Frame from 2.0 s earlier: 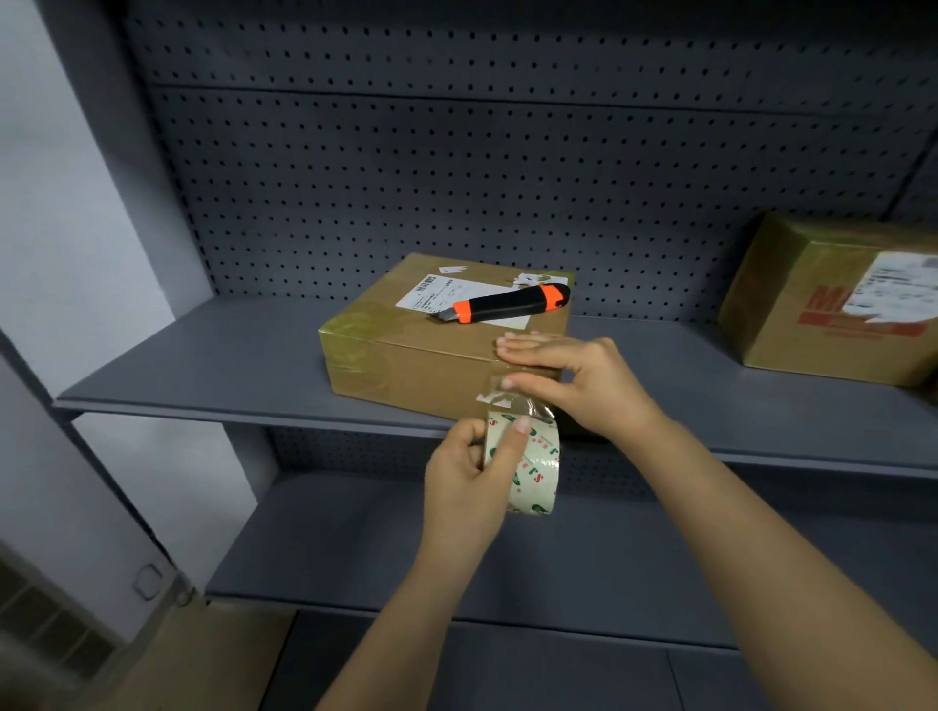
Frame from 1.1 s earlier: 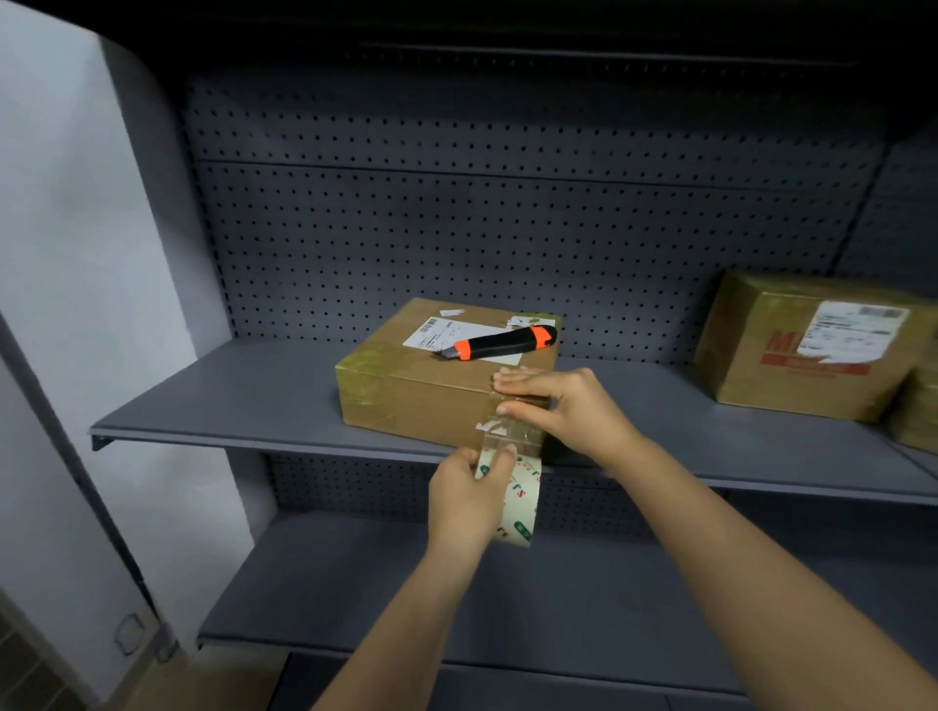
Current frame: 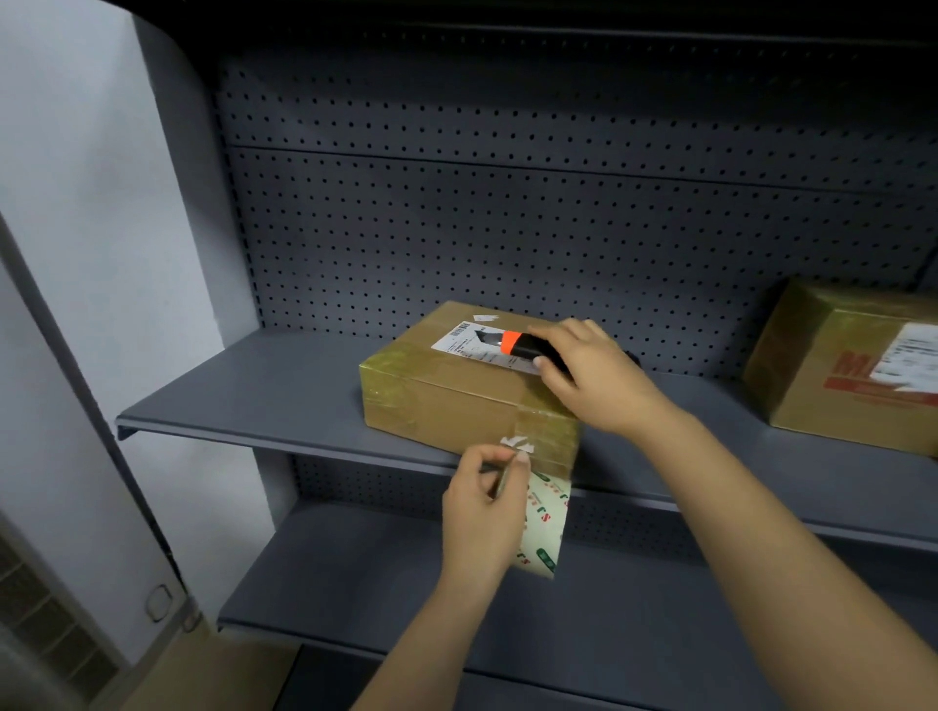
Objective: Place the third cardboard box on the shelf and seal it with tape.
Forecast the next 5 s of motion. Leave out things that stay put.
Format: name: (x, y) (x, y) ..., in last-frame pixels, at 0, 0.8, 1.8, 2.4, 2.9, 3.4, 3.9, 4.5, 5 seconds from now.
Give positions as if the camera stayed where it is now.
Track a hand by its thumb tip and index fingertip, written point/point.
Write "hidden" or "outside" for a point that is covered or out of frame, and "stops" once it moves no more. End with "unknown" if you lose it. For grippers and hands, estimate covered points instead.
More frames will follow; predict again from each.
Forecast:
flat cardboard box with white label: (469, 381) (469, 381) (469, 381) (469, 381) (469, 381) (469, 381) (452, 387) (415, 383) (422, 378)
black and orange utility knife: (545, 349) (585, 463) (544, 356) (548, 370) (548, 370) (548, 370) (548, 370) (500, 346) (429, 355)
roll of clear packing tape: (538, 523) (533, 519) (528, 514) (533, 522) (510, 565) (511, 555) (466, 539) (425, 521) (412, 520)
left hand: (523, 454)/(520, 462) (511, 447)/(516, 455) (508, 442)/(511, 451) (511, 451)/(514, 458) (494, 482)/(497, 498) (496, 473)/(497, 488) (450, 459)/(454, 472) (419, 446)/(419, 459) (417, 449)/(412, 464)
right hand: (538, 355)/(530, 325) (574, 470)/(585, 448) (513, 353)/(549, 347) (534, 433)/(532, 398) (531, 429)/(531, 395) (531, 418)/(528, 377) (473, 439)/(484, 400) (499, 353)/(509, 330) (470, 433)/(463, 389)

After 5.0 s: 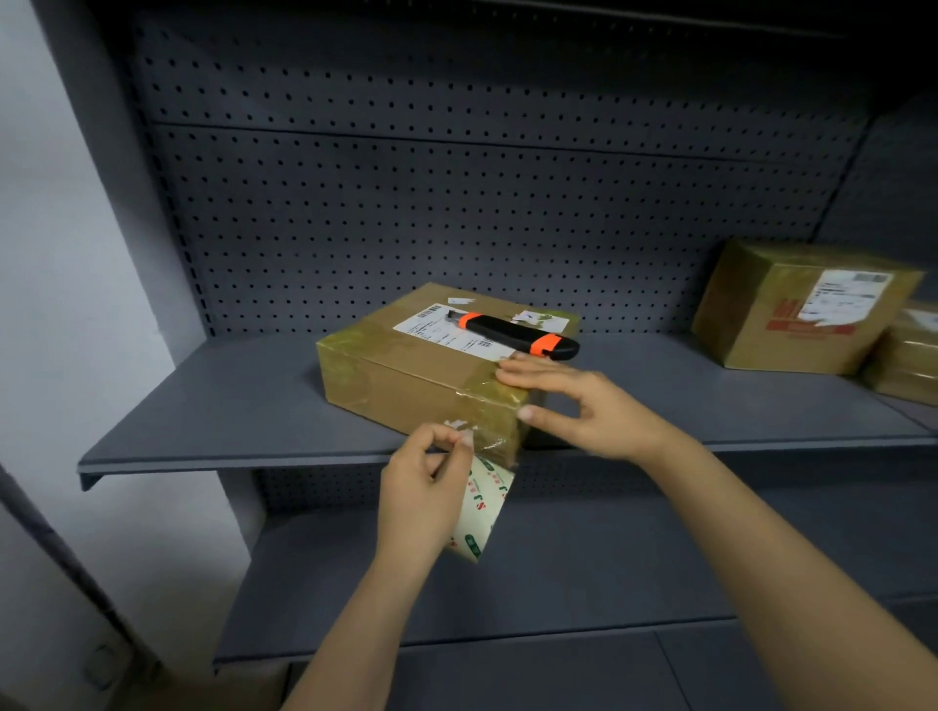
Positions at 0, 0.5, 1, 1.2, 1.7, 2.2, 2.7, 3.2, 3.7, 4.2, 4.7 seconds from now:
flat cardboard box with white label: (444, 367) (410, 367) (419, 361) stops
roll of clear packing tape: (479, 506) (360, 523) (344, 550) (350, 554) (380, 570) (335, 547) (278, 521) (272, 433) (270, 430) stops
left hand: (467, 437)/(467, 453) (347, 448)/(347, 461) (335, 478)/(333, 489) (338, 484)/(341, 491) (374, 507)/(374, 501) (332, 499)/(301, 497) (287, 501)/(273, 510) (328, 433)/(323, 421) (327, 426)/(317, 416) (324, 423)/(312, 409) (321, 419)/(314, 399)
right hand: (518, 414)/(497, 373) (394, 419)/(392, 378) (352, 475)/(357, 461) (362, 486)/(365, 483) (400, 486)/(398, 488) (354, 492)/(363, 500) (345, 473)/(343, 484) (399, 428)/(395, 435) (395, 419)/(394, 423) (388, 416)/(389, 423) (400, 408)/(420, 422)

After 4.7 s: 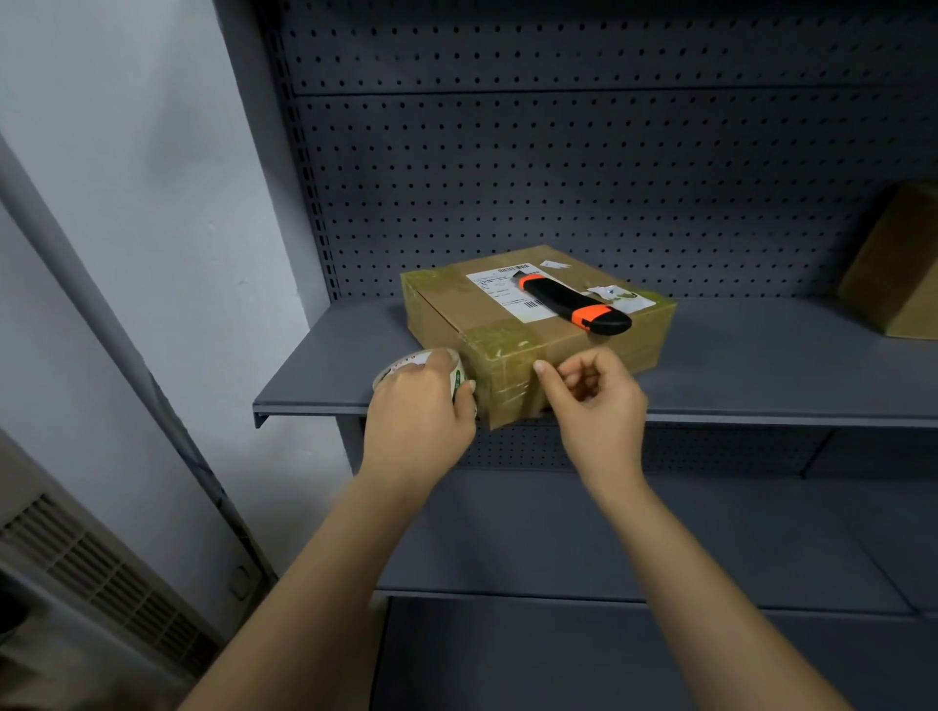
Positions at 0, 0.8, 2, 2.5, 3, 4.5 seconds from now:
flat cardboard box with white label: (533, 325) (540, 321) (555, 326) (548, 322) (547, 321) (580, 324)
roll of clear packing tape: (419, 375) (425, 364) (511, 378) (508, 372) (506, 367) (579, 381)
left hand: (467, 371)/(456, 353) (464, 369)/(451, 350) (563, 379)/(518, 377) (561, 383)/(526, 373) (560, 388)/(523, 383) (622, 379)/(612, 371)
right hand: (540, 364)/(561, 378) (476, 370)/(477, 349) (584, 369)/(595, 362) (583, 377)/(598, 364) (591, 397)/(600, 361) (664, 382)/(678, 363)

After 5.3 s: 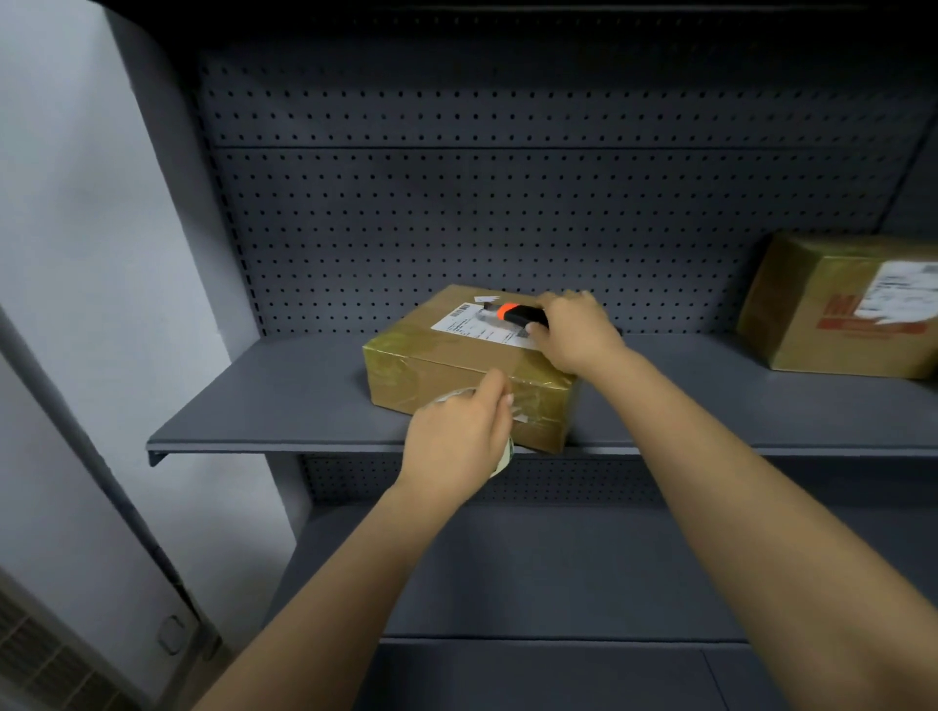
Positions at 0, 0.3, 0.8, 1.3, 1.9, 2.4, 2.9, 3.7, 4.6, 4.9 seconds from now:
black and orange utility knife: (531, 315) (592, 365) (560, 453) (587, 385) (512, 341) stops
roll of clear packing tape: (476, 428) (493, 454) (495, 458) (493, 458) (492, 453) (418, 457) (453, 457) (464, 461) (439, 471) (428, 497)
left hand: (500, 404)/(494, 407) (500, 395)/(493, 393) (502, 393)/(496, 391) (498, 391)/(492, 390) (492, 397)/(483, 399) (422, 393)/(412, 396) (452, 407)/(445, 412) (463, 402)/(458, 405) (433, 412)/(431, 424) (408, 428)/(405, 445)
right hand: (531, 318)/(542, 306) (583, 372)/(590, 379) (547, 462)/(559, 475) (581, 396)/(584, 396) (528, 385)/(522, 370) (538, 391)/(533, 367) (517, 429)/(524, 370) (528, 389)/(517, 370) (472, 451)/(495, 418) (474, 488)/(512, 470)

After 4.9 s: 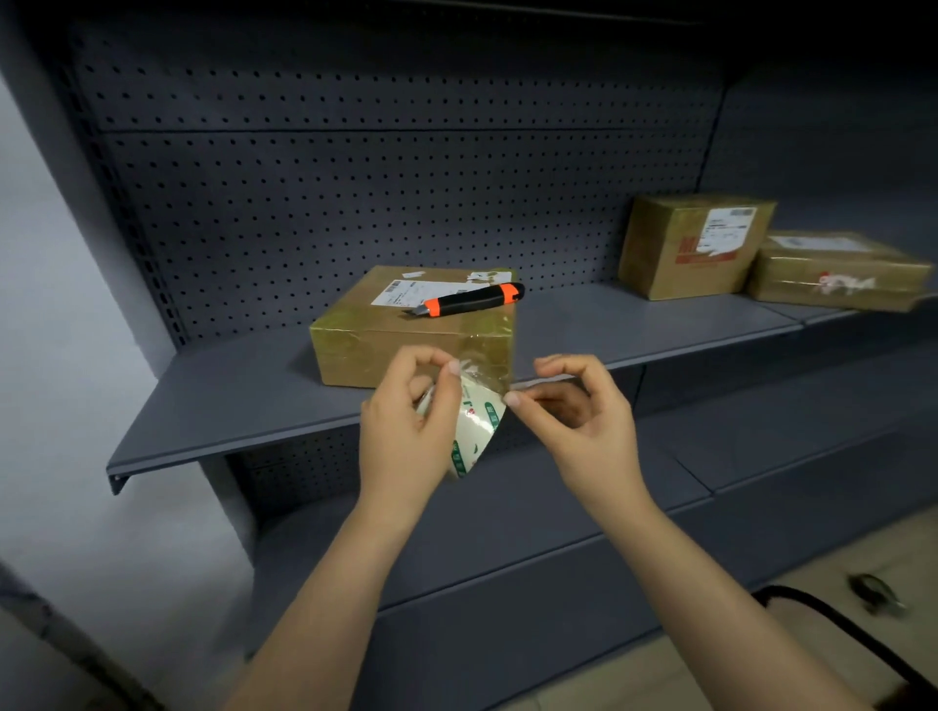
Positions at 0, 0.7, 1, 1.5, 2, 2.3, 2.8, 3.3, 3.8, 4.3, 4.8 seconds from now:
black and orange utility knife: (469, 301) (469, 301) (469, 301) (469, 301) (469, 301) (469, 301) (469, 301) (469, 301) (469, 301) (461, 300) (559, 308)
roll of clear packing tape: (469, 421) (500, 443) (546, 425) (634, 358) (606, 332) (588, 328) (591, 320) stops
left hand: (453, 363)/(456, 375) (488, 381)/(489, 390) (549, 363)/(549, 373) (673, 327)/(659, 317) (646, 316)/(630, 310) (626, 319)/(610, 312) (522, 339)/(504, 345) (463, 345)/(461, 331) (464, 338)/(462, 335) (508, 354)/(478, 334) (512, 338)/(485, 321)
right hand: (512, 399)/(538, 379) (519, 392)/(519, 372) (571, 374)/(573, 368) (672, 315)/(669, 319) (651, 307)/(648, 309) (629, 317)/(636, 311) (549, 341)/(553, 336) (489, 345)/(484, 326) (487, 340)/(480, 327) (469, 307)/(462, 286) (555, 312)/(565, 310)

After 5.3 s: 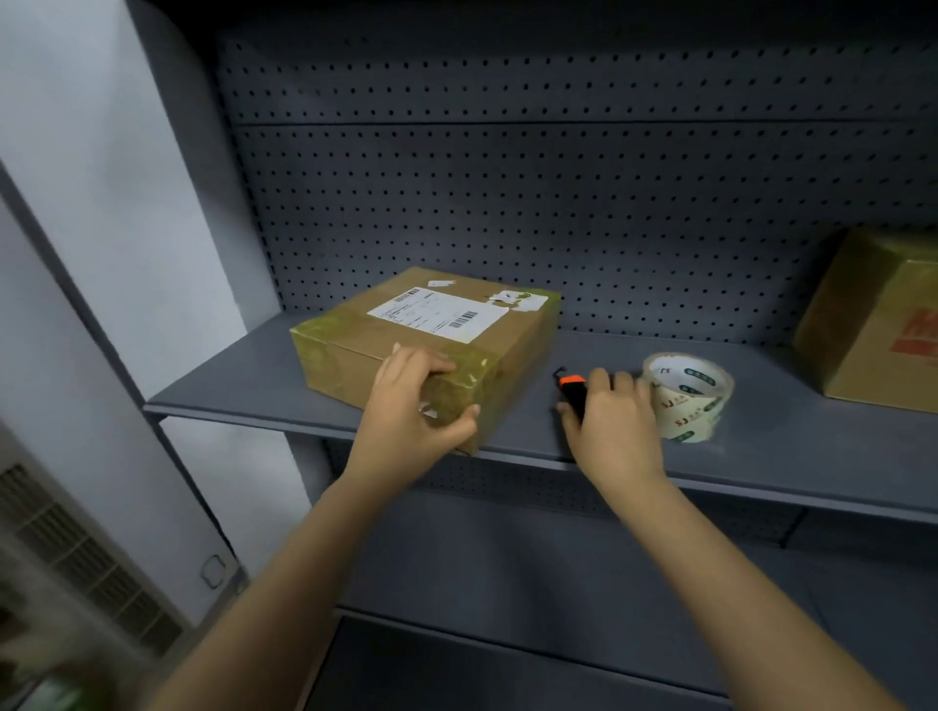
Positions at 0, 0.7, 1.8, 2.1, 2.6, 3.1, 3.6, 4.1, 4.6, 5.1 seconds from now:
flat cardboard box with white label: (427, 347) (414, 348) (415, 339) (417, 341) (417, 345) (411, 342) (410, 346) (412, 347) (394, 353) (410, 364)
black and orange utility knife: (576, 399) (605, 416) stops
left hand: (476, 410)/(454, 376) (310, 407)/(287, 353) (307, 419)/(281, 384) (277, 382)/(259, 342) (294, 399)/(283, 352) (302, 422)/(286, 395) (290, 415)/(281, 390) (315, 382)/(303, 346) (291, 366)/(307, 336) (364, 401)/(353, 363)
right hand: (568, 399)/(593, 385) (323, 389)/(318, 360) (307, 397)/(293, 359) (302, 386)/(305, 349) (305, 373)/(306, 348) (321, 381)/(309, 352) (313, 397)/(310, 351) (379, 377)/(312, 347) (375, 397)/(406, 330) (387, 433)/(384, 361)

